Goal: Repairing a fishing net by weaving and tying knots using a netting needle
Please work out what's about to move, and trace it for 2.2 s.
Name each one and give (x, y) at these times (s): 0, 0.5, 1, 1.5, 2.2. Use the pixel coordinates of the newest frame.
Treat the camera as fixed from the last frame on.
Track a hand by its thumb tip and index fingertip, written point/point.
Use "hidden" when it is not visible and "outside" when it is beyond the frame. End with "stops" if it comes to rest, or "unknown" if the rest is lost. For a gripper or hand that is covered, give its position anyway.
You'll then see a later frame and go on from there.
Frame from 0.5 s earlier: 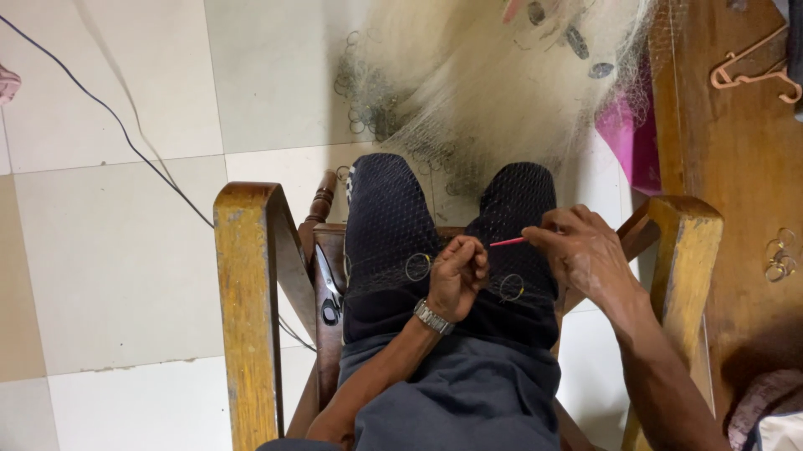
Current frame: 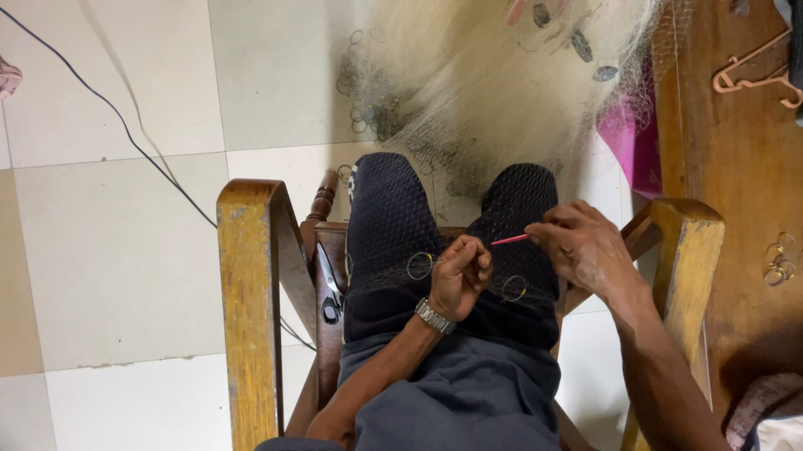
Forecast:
pink netting needle: (512, 239) (505, 246) (457, 257) (383, 348) (380, 346)
right hand: (539, 236)/(527, 238) (530, 245)/(522, 246) (488, 252)/(472, 245) (424, 309)/(424, 304) (412, 328)/(399, 327)

